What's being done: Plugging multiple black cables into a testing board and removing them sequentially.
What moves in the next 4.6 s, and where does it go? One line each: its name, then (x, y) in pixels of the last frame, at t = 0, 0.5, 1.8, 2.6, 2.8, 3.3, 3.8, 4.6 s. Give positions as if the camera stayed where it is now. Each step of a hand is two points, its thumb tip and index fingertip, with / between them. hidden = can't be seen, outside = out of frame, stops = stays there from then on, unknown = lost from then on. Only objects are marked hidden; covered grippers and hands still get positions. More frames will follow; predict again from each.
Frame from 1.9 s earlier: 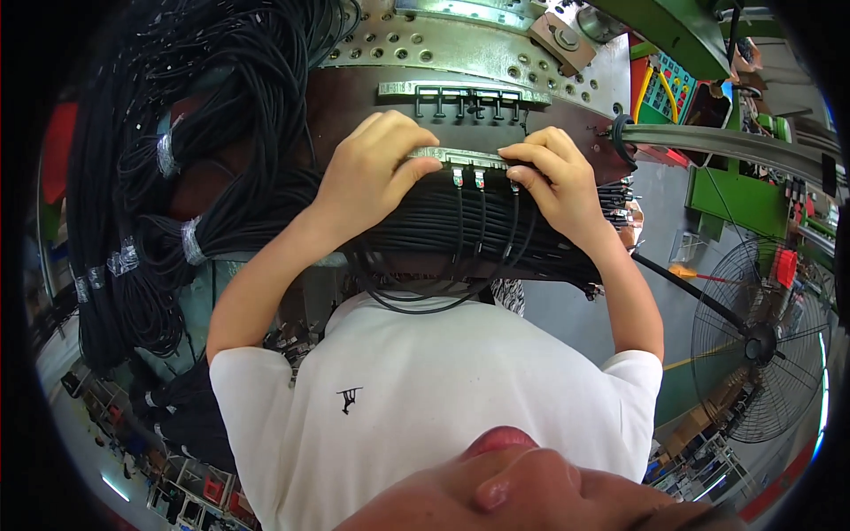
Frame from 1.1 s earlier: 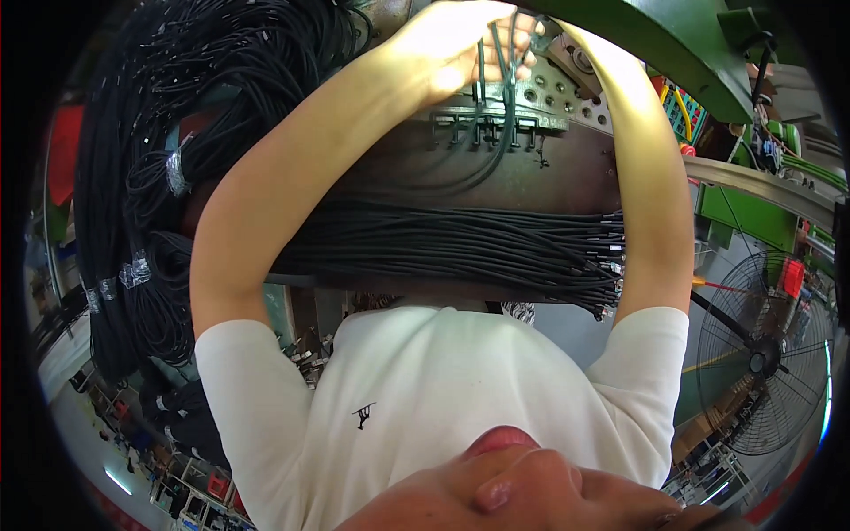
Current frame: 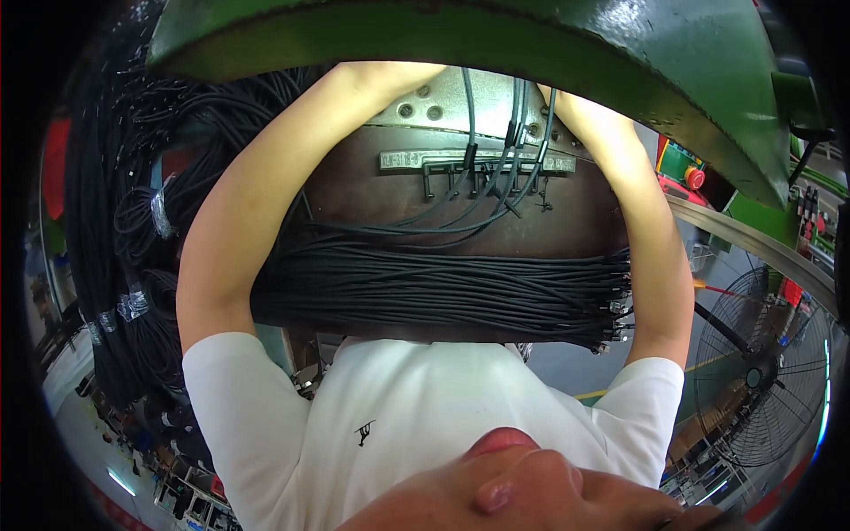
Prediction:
metal fixture bar: (478, 161) (478, 161) (478, 161) (478, 161) (478, 161) (478, 161) (523, 172) (523, 183)
small bunch of black cables: (507, 143) (500, 149) (503, 160) stops
black plastic molding runner: (481, 175) (481, 175) (481, 175) (481, 175) (481, 175) (481, 175) (528, 146) hidden
left hand: (427, 50)/(422, 43) (422, 39)/(422, 32) (326, 293)/(318, 271) (337, 284)/(330, 261) (358, 316)/(354, 296) (540, 348)/(554, 286) (454, 172)/(449, 130) (428, 294)/(414, 265)
right hand: (533, 65)/(542, 57) (546, 58)/(554, 55) (592, 305)/(603, 287) (556, 296)/(563, 280) (581, 290)/(584, 278) (519, 188)/(528, 129) (557, 137)/(564, 145) (536, 314)/(536, 287)

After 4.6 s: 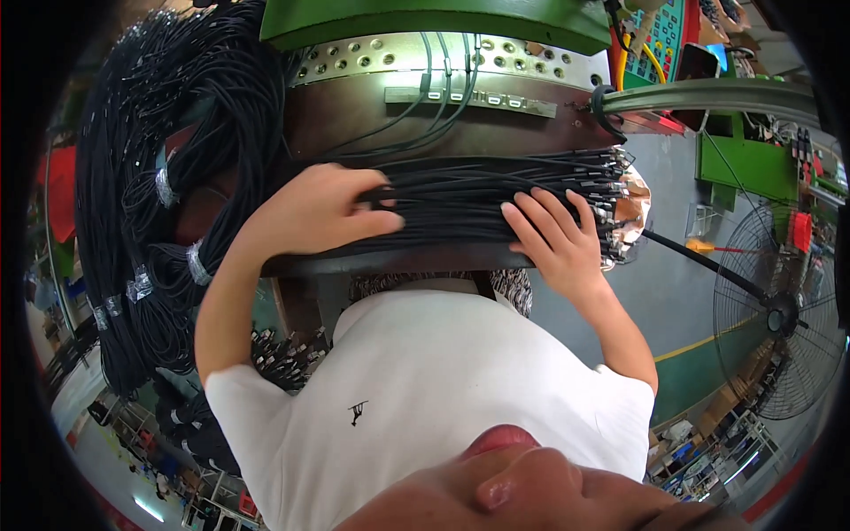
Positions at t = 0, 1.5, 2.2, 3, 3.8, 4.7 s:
metal fixture bar: (470, 100) (466, 155) (468, 151) (465, 150) (466, 151) (484, 146)
small bunch of black cables: hidden (432, 226) (435, 234) (451, 228) (488, 238) (503, 214)
left hand: (396, 209)/(384, 192) (445, 223)/(464, 228) (440, 209)/(467, 232) (465, 205)/(488, 235) (509, 213)/(483, 246) (449, 165)/(457, 148)
right hand: (518, 240)/(509, 206) (493, 166)/(484, 157) (476, 150)/(468, 141) (496, 160)/(488, 148) (540, 151)/(521, 130) (539, 161)/(543, 148)

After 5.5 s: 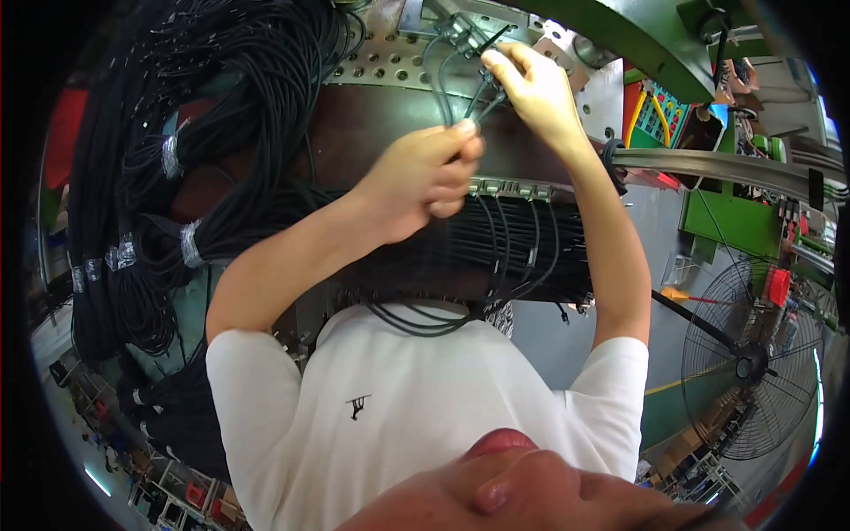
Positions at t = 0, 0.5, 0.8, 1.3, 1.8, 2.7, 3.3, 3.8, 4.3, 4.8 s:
metal fixture bar: (475, 48) (478, 120) stops
metal fixture bar: (505, 190) (489, 182) (470, 47) hidden hidden hidden hidden hidden hidden hidden
small bunch of black cables: (507, 263) (503, 267) (506, 147) (475, 92) (488, 97) (483, 100) (484, 100) (487, 105) (488, 102) (481, 100)
black plastic molding runner: (473, 58) (470, 140) stops
left hand: (464, 124)/(460, 155) (355, 153)/(373, 195) (498, 126)/(507, 169) (432, 10)/(428, 28) (433, 35)/(434, 22) (441, 29)/(444, 21) (420, 22)/(420, 19) (433, 31)/(427, 19) (427, 28)/(427, 13) (380, 138)/(390, 78)
right hand: (484, 60)/(495, 51) (509, 191)/(511, 164) (506, 68)/(501, 53) (533, 36)/(516, 16) (518, 46)/(525, 36) (512, 43)/(523, 36) (518, 45)/(526, 43) (525, 47)/(536, 42) (529, 49)/(538, 41) (622, 182)/(625, 154)

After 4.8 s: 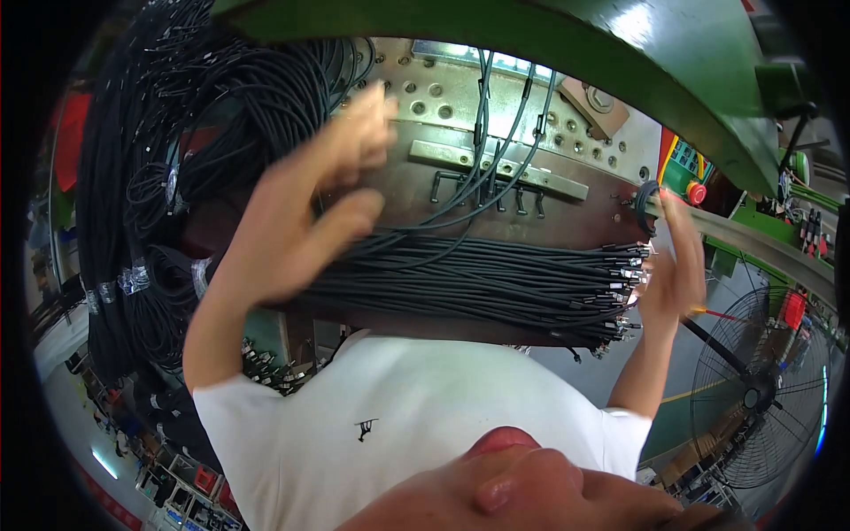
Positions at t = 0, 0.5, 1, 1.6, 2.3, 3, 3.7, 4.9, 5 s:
metal fixture bar: (499, 167) (499, 167) (499, 167) (499, 167) (499, 167) (507, 179) (498, 251) (495, 243) (493, 246)
small bunch of black cables: hidden hidden hidden hidden hidden hidden (498, 299) (465, 315) (463, 316)
black plastic molding runner: (489, 189) (489, 189) (489, 189) (489, 189) (673, 272) hidden hidden hidden hidden
left hand: (379, 202)/(388, 117) (338, 289)/(327, 262) (334, 287)/(332, 266) (537, 365)/(560, 307) (379, 230)/(380, 215) (603, 338)/(581, 330) (500, 294)/(515, 305) (462, 305)/(480, 317) (463, 306)/(481, 318)
right hand: (656, 232)/(663, 202) (561, 357)/(573, 339) (560, 308)/(568, 292) (547, 220)/(543, 193) (681, 291)/(695, 267) (533, 186)/(533, 162) (552, 242)/(555, 212) (497, 245)/(500, 237) (495, 247)/(495, 241)

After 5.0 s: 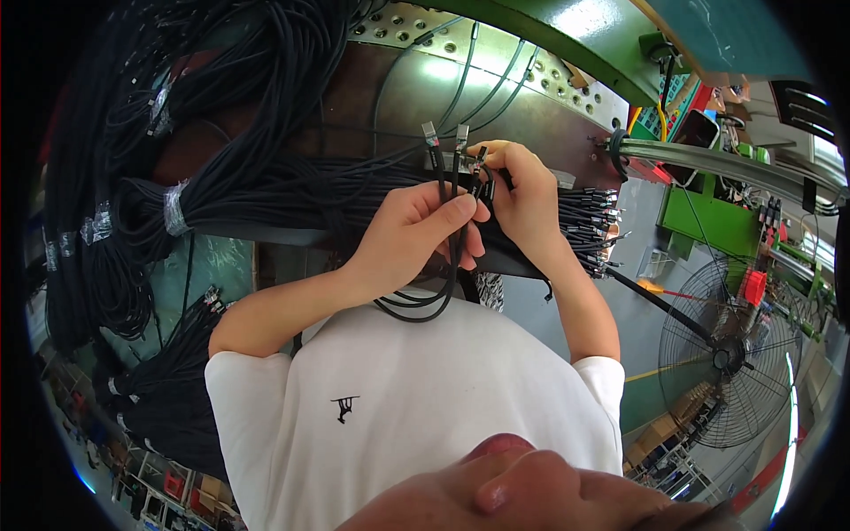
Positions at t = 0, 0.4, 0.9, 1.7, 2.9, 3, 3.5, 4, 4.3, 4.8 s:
metal fixture bar: (489, 163) (489, 171) (492, 170) (491, 164) (489, 165) (490, 165) (499, 169) stops
small bunch of black cables: (494, 85) (494, 85) (494, 85) (494, 85) (494, 85) (494, 85) (494, 85) (494, 85) (494, 85) (487, 67)
small bunch of black cables: (461, 226) (457, 234) (460, 237) (475, 240) (490, 237) (491, 241) (509, 247) (515, 253) (493, 243) (493, 243)
left hand: (470, 199)/(481, 220) (467, 209)/(478, 231) (473, 214)/(482, 236) (489, 222)/(492, 246) (480, 153)/(522, 177) (488, 177)/(519, 201) (499, 250)/(497, 253) (516, 236)/(517, 191) (464, 76)/(471, 59) (508, 23)/(527, 53)
right hand: (487, 171)/(490, 161) (497, 173)/(497, 165) (488, 178)/(493, 169) (506, 177)/(509, 169) (529, 178)/(536, 173) (530, 179)/(535, 174) (556, 186)/(561, 177) (547, 189)/(551, 181) (578, 102)/(569, 81) (562, 15)/(570, 12)

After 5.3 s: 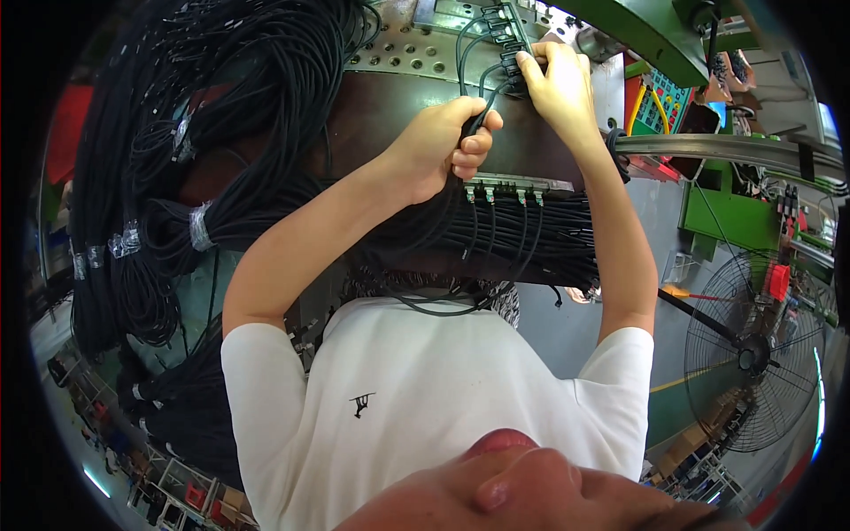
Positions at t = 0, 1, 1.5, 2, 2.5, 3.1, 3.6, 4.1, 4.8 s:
metal fixture bar: (502, 185) (502, 185) (475, 173) hidden hidden hidden hidden hidden hidden
metal fixture bar: (521, 40) (481, 80) stops
small bunch of black cables: (494, 252) (494, 252) (480, 246) (483, 93) (483, 83) (484, 97) (480, 99) (481, 91) (481, 91)
black plastic molding runner: (506, 50) (481, 92) stops
left hand: (480, 105)/(495, 125) (237, 98)/(263, 115) (461, 204)/(454, 227) (489, 39)/(511, 63) (461, 3)/outside (453, 24)/(454, 20) (433, 28)/(434, 20) (343, 298)/(346, 284) (330, 254)/(329, 238)
right hand: (516, 57)/(532, 54) (527, 143)/(533, 114) (500, 182)/(499, 162) (505, 25)/(512, 23) (528, 26)/(521, 13) (519, 38)/(533, 27) (521, 34)/(535, 28) (640, 271)/(645, 258) (553, 292)/(560, 275)

